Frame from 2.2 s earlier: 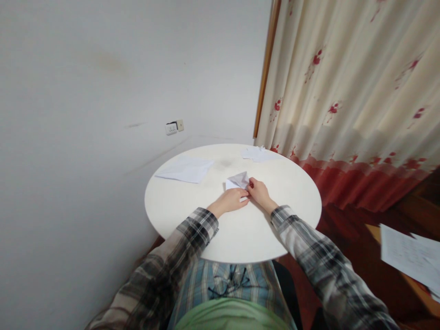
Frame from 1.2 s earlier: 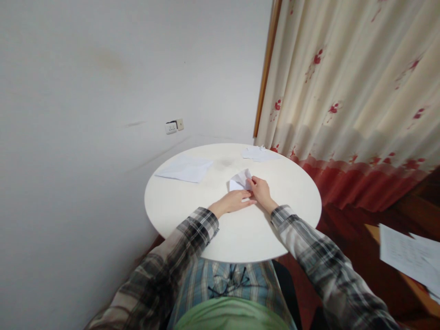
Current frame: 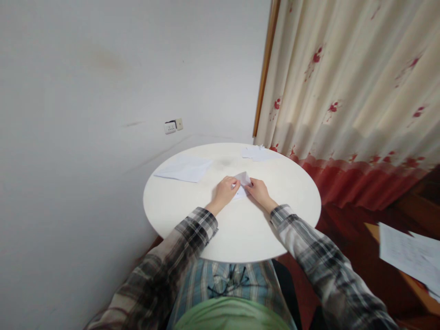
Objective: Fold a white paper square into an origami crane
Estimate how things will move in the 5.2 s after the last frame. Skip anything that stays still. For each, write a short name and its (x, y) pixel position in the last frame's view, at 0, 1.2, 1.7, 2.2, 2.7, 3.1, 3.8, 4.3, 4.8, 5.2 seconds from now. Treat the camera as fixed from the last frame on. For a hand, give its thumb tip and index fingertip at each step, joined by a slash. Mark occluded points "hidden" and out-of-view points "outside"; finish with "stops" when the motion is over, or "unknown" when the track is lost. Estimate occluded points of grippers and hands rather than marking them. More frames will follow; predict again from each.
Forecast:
left hand: (239, 183)/(240, 187) (236, 185)/(234, 185) (234, 184)/(231, 186) (241, 187)/(237, 186) (237, 186)/(241, 186) (237, 189)/(242, 187) (243, 191)/(244, 188) (241, 195)/(240, 192) stops
right hand: (247, 186)/(248, 188) (245, 186)/(243, 185) (245, 186)/(244, 185) (246, 184)/(246, 184) (248, 184)/(247, 183) (248, 185)/(248, 181) (244, 185)/(248, 179) (248, 185)/(252, 180) stops

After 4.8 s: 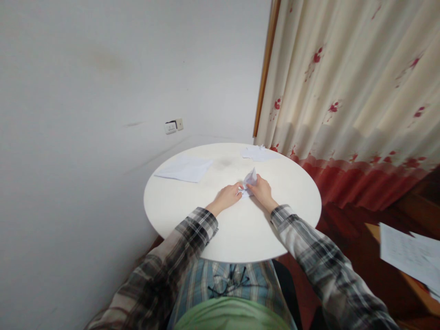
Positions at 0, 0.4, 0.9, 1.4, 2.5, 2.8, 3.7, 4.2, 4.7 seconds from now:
left hand: (240, 194)/(243, 190) (240, 194)/(244, 190) (242, 194)/(245, 193) (242, 191)/(243, 189) (233, 187)/(237, 188) (235, 188)/(238, 189) (243, 196)/(248, 192) (245, 203)/(250, 197) (239, 197)/(246, 201)

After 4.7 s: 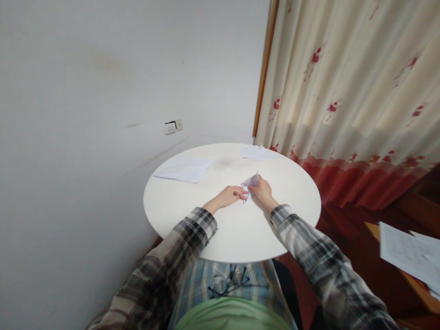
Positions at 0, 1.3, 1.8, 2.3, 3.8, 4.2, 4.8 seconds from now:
left hand: (239, 197)/(246, 201) (237, 196)/(241, 202) (239, 192)/(239, 180) (238, 192)/(238, 186) (243, 202)/(247, 194) (241, 206)/(248, 194) (240, 210)/(248, 194)
right hand: (250, 186)/(254, 180) (250, 187)/(254, 180) (242, 191)/(244, 181) (243, 191)/(242, 183) (248, 188)/(251, 184) stops

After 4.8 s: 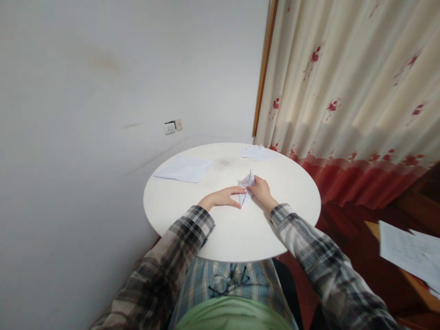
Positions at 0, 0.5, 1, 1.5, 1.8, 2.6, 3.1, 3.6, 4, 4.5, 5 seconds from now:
folded white origami paper: (245, 188) (241, 190) (240, 193) stops
left hand: (239, 209)/(247, 193) (237, 190)/(236, 185) (238, 191)/(235, 192) (241, 189)/(240, 189) (240, 187)/(239, 187) (238, 188)/(240, 187) (238, 188)/(239, 189) stops
right hand: (248, 187)/(251, 183) (244, 188)/(246, 185) (240, 192)/(241, 188) (239, 192)/(239, 187) (237, 193)/(238, 187) (244, 184)/(240, 182) (244, 183)/(241, 181) (245, 181)/(242, 181) (242, 182)/(241, 178) (241, 182)/(240, 184) (243, 181)/(241, 183)

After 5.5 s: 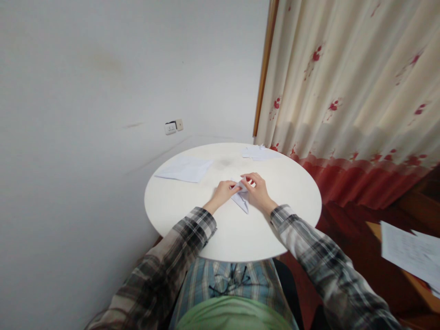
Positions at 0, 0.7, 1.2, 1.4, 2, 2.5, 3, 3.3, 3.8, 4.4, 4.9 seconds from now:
right hand: (242, 182)/(240, 180) (243, 182)/(239, 184) (242, 182)/(239, 183) (239, 187)/(239, 182) (238, 194)/(241, 193) (240, 193)/(242, 192) (240, 192)/(245, 191) (240, 192)/(245, 191) (240, 191)/(246, 191) (242, 190)/(244, 190) (245, 188)/(242, 181)

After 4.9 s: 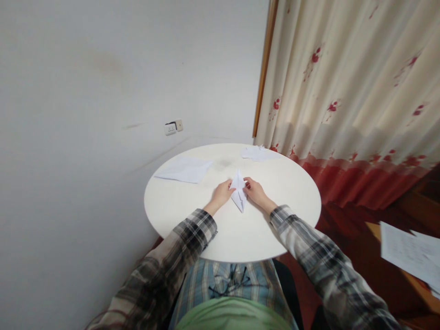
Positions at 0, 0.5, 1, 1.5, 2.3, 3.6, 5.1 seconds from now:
left hand: (234, 190)/(235, 186) (234, 191)/(230, 185) (234, 190)/(233, 191) (235, 189)/(233, 191) (238, 194)/(240, 191) (238, 194)/(242, 193) (237, 196)/(236, 185)
right hand: (245, 189)/(242, 182) (246, 190)/(245, 184) (244, 189)/(242, 189) (245, 188)/(241, 189) (245, 186)/(242, 186) (245, 190)/(245, 188) (238, 194)/(237, 191)

